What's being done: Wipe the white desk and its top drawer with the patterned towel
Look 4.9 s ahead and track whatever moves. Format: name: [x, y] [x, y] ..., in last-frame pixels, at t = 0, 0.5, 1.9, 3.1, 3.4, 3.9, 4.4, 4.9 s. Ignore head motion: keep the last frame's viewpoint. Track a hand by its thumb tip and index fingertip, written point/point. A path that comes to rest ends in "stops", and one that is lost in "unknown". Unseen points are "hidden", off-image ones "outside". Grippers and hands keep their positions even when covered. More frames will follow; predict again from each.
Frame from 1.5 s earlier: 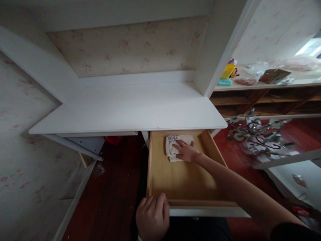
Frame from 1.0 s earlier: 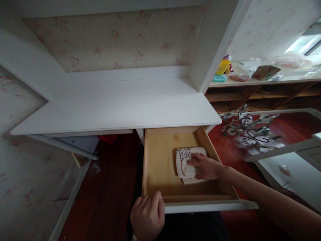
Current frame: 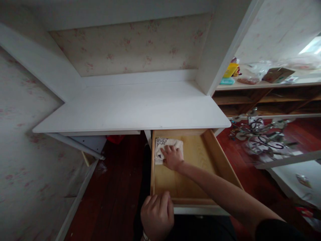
cream patterned towel: [169, 149] [168, 146] [202, 149] [162, 170] [160, 147] [157, 150] [163, 145] [192, 144]
left hand: [167, 197]/[170, 194] [167, 198]/[169, 194] [168, 198]/[170, 194] [168, 199]/[170, 202] [169, 200]/[171, 200] stops
right hand: [163, 162]/[161, 149] [172, 153]/[165, 146] [207, 151]/[206, 153] [158, 162]/[156, 163] [156, 144]/[155, 143] [165, 154]/[156, 152] [165, 147]/[163, 147] [196, 146]/[190, 144]

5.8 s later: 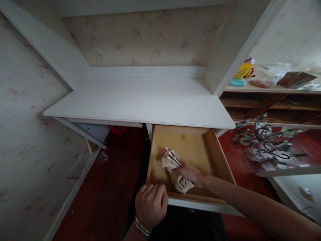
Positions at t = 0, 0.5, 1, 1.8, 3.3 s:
cream patterned towel: [176, 171] [159, 142] [145, 165] [146, 152] [232, 191]
left hand: [163, 189]/[164, 191] [162, 190]/[163, 194] [161, 195]/[164, 197] [149, 197]/[153, 192] [160, 181]/[161, 177]
right hand: [175, 173]/[172, 171] [155, 138]/[155, 139] [160, 172]/[146, 166] [154, 161]/[145, 152] [257, 204]/[224, 188]

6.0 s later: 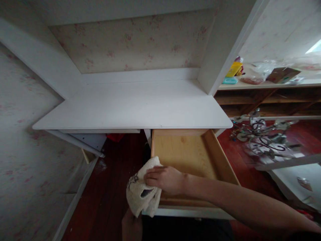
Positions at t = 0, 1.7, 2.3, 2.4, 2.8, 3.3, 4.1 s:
cream patterned towel: [144, 188] hidden [219, 163] [215, 157] [206, 142] [242, 191] [183, 174]
white-fronted wooden drawer: [190, 169] [186, 172] [191, 171] [191, 171] [190, 169] [189, 167] [196, 150]
left hand: [142, 203]/[143, 202] [147, 211]/[145, 205] [144, 213]/[145, 206] [144, 212]/[145, 206] unknown

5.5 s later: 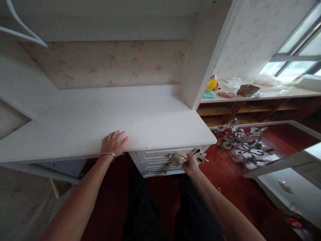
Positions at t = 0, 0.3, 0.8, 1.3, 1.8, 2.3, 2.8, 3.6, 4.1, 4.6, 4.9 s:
cream patterned towel: [188, 158] [189, 156] [151, 155] [171, 161] [192, 151] [146, 160] [193, 155] [146, 118] [141, 125] stops
right hand: [186, 152]/[187, 152] [190, 149]/[189, 148] [151, 151]/[150, 148] [173, 154]/[173, 155] [192, 148]/[194, 144] [146, 156]/[145, 152] [193, 152]/[194, 147] [145, 120]/[142, 118] [188, 125]/[186, 125] [202, 127]/[205, 127] [202, 128]/[206, 126]

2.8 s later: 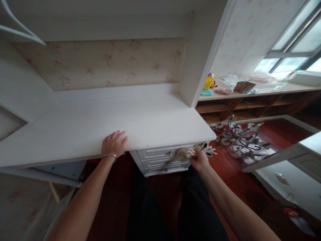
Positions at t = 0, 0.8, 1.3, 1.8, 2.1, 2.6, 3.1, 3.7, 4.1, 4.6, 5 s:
cream patterned towel: [193, 152] [146, 117] [141, 124] stops
right hand: [193, 149]/[193, 144] [144, 119]/[142, 117] [187, 122]/[186, 122] [201, 124]/[204, 124] stops

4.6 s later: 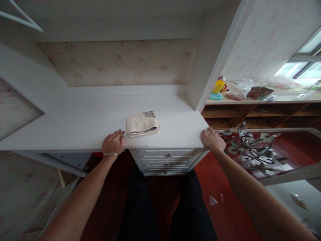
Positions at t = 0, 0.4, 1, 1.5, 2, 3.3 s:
white-fronted wooden drawer: [169, 153] [169, 153] [169, 153] [169, 153] [169, 153] [172, 165]
right hand: [205, 130]/[208, 129] [205, 130]/[208, 129] [205, 130]/[209, 129] [205, 130]/[209, 129] [204, 130]/[209, 129] [174, 187]/[168, 188]

